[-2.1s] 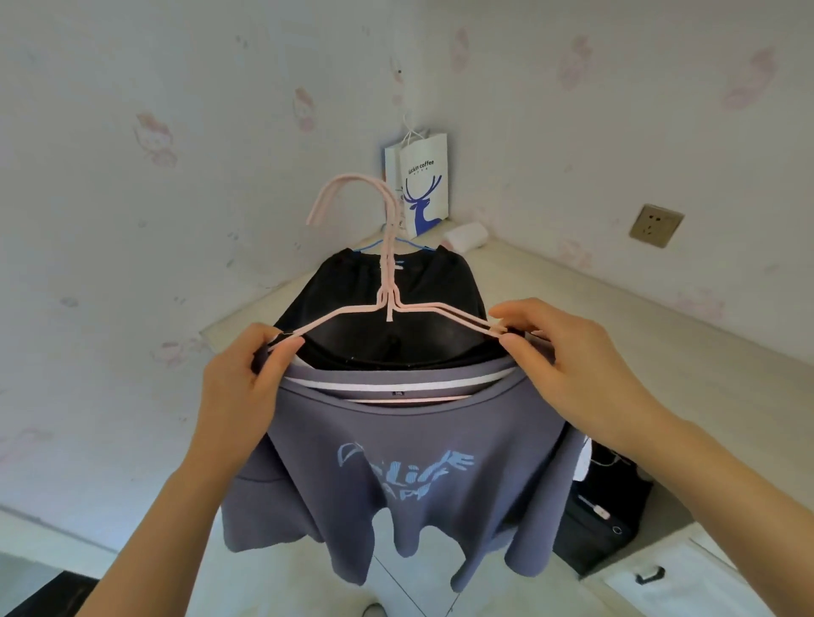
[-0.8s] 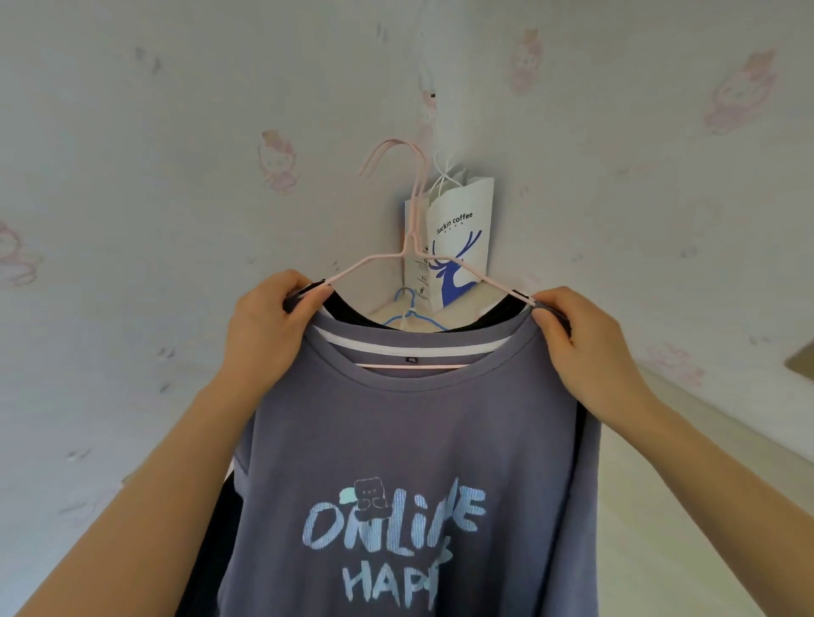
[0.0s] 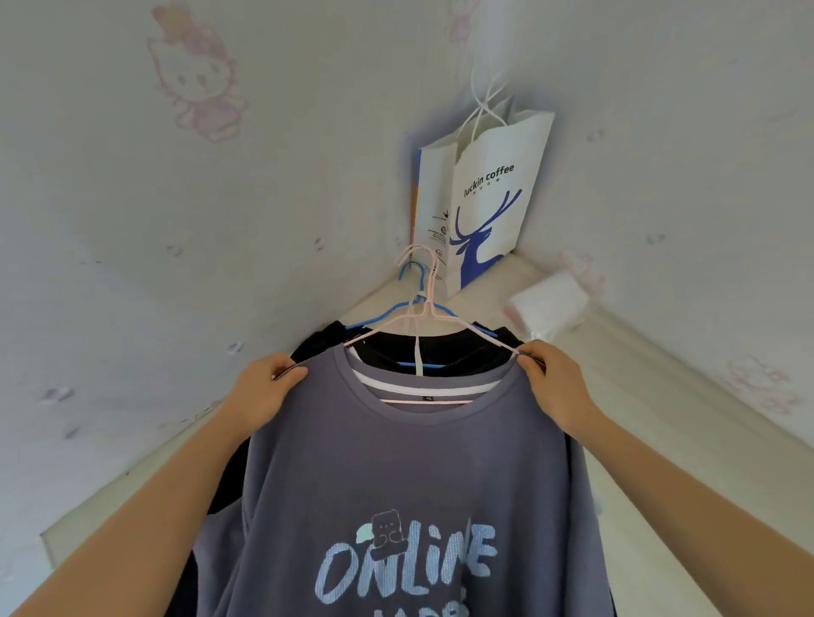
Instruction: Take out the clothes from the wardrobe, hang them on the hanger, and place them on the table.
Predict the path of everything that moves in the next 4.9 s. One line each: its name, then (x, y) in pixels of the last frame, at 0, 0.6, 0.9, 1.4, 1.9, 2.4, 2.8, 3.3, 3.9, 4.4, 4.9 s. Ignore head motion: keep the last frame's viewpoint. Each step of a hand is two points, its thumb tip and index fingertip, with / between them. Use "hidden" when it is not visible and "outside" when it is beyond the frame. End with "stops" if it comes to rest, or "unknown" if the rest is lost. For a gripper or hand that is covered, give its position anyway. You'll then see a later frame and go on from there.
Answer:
purple printed T-shirt and dark garment on pink hangers: (407, 515) (415, 454) (418, 465) (418, 474) (416, 509) (387, 594) (387, 594) (387, 594) (387, 594) hidden hidden
left hand: (302, 369)/(299, 385) (320, 307)/(315, 313) (314, 338)/(312, 335) (322, 350)/(316, 341) (366, 414)/(357, 384) (342, 583)/(342, 535) outside outside unknown
right hand: (523, 357)/(513, 354) (513, 294)/(506, 294) (498, 318)/(491, 318) (497, 328)/(497, 320) (494, 402)/(501, 368) outside/(510, 582) outside outside unknown

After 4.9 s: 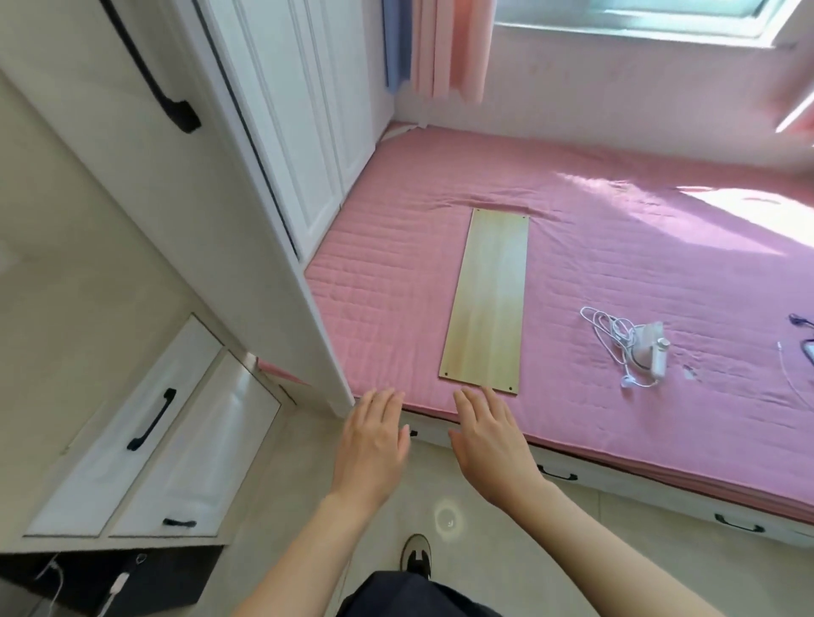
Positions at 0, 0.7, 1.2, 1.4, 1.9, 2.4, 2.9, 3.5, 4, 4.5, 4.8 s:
white printed T-shirt on a blue hanger: hidden (175, 123) (175, 123) (175, 123) (175, 123) (175, 123) (159, 117) (153, 99) (135, 56) (176, 95) (224, 112)
gray and purple patterned jacket on a pink hanger: hidden (195, 154) (195, 154) (195, 154) (195, 154) (195, 154) (188, 149) (185, 123) (174, 83) (209, 110) (261, 128)
left hand: (404, 428)/(396, 396) (391, 299)/(381, 277) (331, 209)/(316, 191) (297, 167)/(279, 150) (174, 49)/(150, 37) outside outside outside outside outside outside
right hand: (457, 443)/(466, 401) (445, 298)/(446, 271) (399, 203)/(391, 181) (370, 166)/(360, 146) (261, 58)/(250, 45) outside outside outside outside outside outside

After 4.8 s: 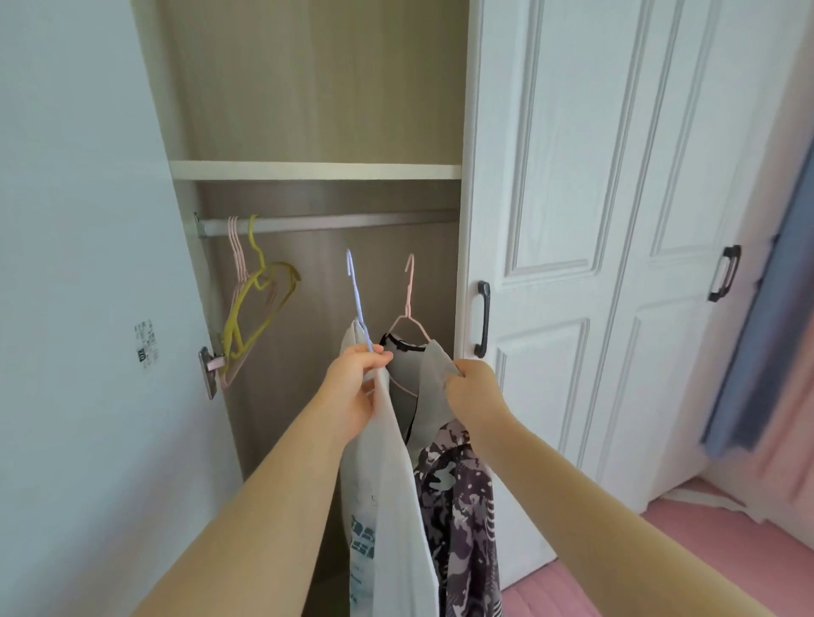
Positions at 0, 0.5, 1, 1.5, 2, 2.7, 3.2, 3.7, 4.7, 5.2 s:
white printed T-shirt on a blue hanger: (385, 502) outside outside hidden hidden hidden hidden hidden hidden hidden
gray and purple patterned jacket on a pink hanger: (455, 490) outside outside outside hidden hidden hidden hidden hidden hidden
left hand: (390, 363)/(386, 356) (394, 483)/(419, 506) outside unknown
right hand: (464, 388)/(460, 384) (536, 558)/(544, 589) outside unknown

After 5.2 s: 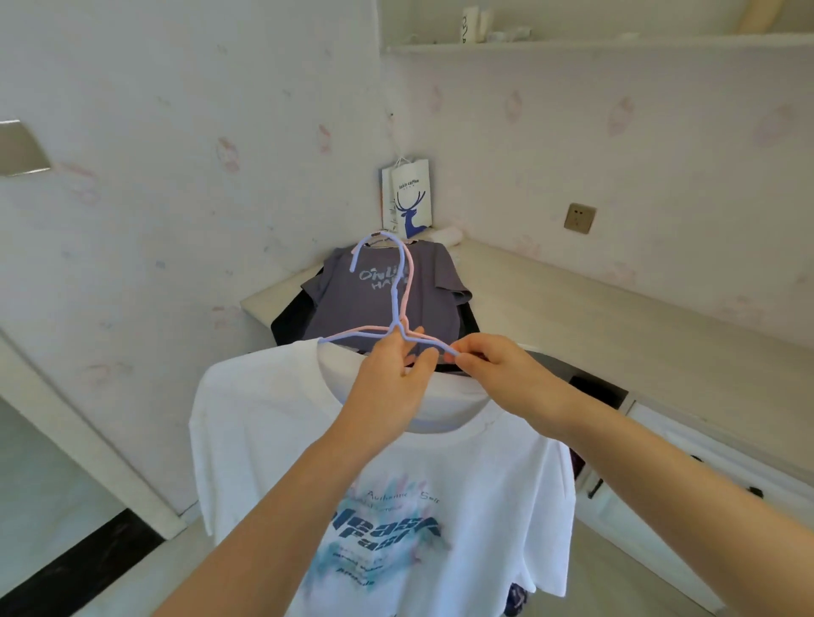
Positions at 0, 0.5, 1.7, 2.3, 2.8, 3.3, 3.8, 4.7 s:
white printed T-shirt on a blue hanger: (388, 502) (408, 433) (390, 347) (395, 326) (396, 290) (397, 306) (400, 340) (407, 349)
gray and purple patterned jacket on a pink hanger: (515, 598) (521, 447) hidden (473, 319) (483, 287) hidden hidden hidden
left hand: (430, 346)/(423, 320) (360, 277)/(365, 267) (339, 216)/(338, 223) (352, 191)/(350, 196) (347, 154)/(343, 160) (353, 191)/(346, 197) (342, 238)/(337, 238) (345, 239)/(345, 243)
right hand: (455, 348)/(443, 365) (457, 284)/(449, 296) (434, 207)/(431, 229) (440, 191)/(442, 198) (432, 148)/(433, 155) (419, 184)/(421, 190) (416, 221)/(418, 225) (416, 236)/(417, 241)

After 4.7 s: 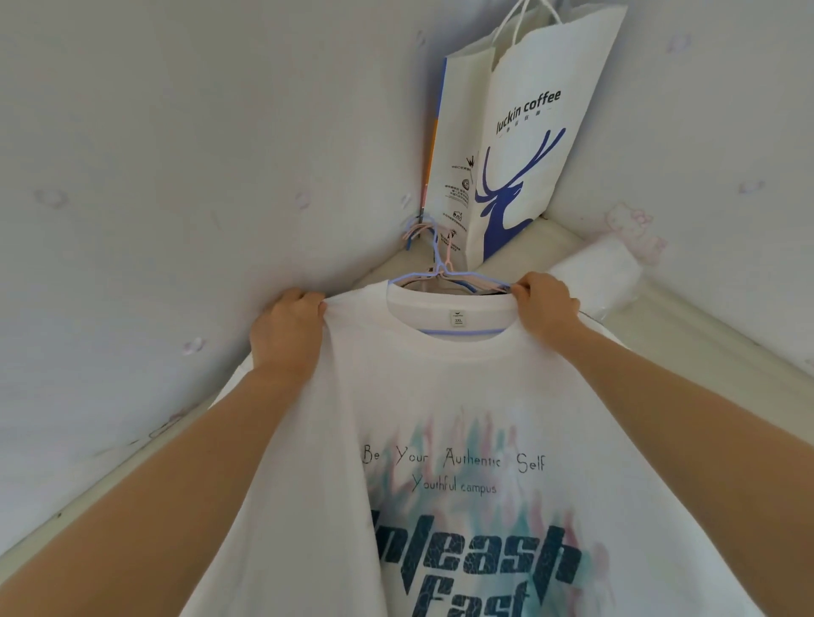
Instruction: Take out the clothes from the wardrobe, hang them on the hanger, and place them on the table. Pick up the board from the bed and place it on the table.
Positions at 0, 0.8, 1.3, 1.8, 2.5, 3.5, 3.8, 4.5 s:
white printed T-shirt on a blue hanger: (452, 490) (448, 519) (450, 510) (450, 510) (450, 510) (450, 510) hidden hidden
left hand: (311, 302)/(313, 304) (372, 394)/(362, 360) outside outside outside unknown
right hand: (522, 282)/(519, 291) (537, 397)/(555, 354) outside outside unknown

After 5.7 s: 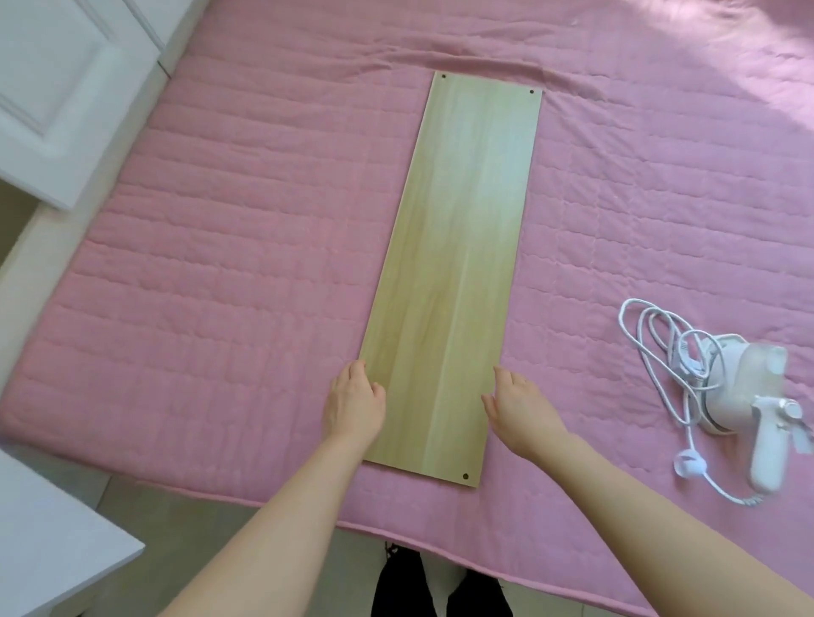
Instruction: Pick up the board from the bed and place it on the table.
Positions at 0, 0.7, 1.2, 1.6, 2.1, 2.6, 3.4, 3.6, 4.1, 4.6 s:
light wooden board: (454, 274) (446, 265) (434, 337) (427, 363) (429, 362) (397, 439) (379, 473) (397, 499) (438, 532) outside
left hand: (371, 384)/(358, 361) (379, 375)/(353, 354) (345, 468)/(326, 443) (340, 463)/(320, 436) (365, 378)/(341, 357) (313, 442)/(297, 437) (328, 483)/(316, 474) (355, 518)/(349, 501) (415, 591)/(413, 561) outside
right hand: (488, 392)/(498, 375) (466, 381)/(487, 368) (455, 464)/(467, 458) (474, 448)/(469, 452) (481, 391)/(483, 395) (443, 502)/(444, 506) (414, 435)/(372, 404) (406, 469)/(372, 449) (527, 524)/(494, 536) outside

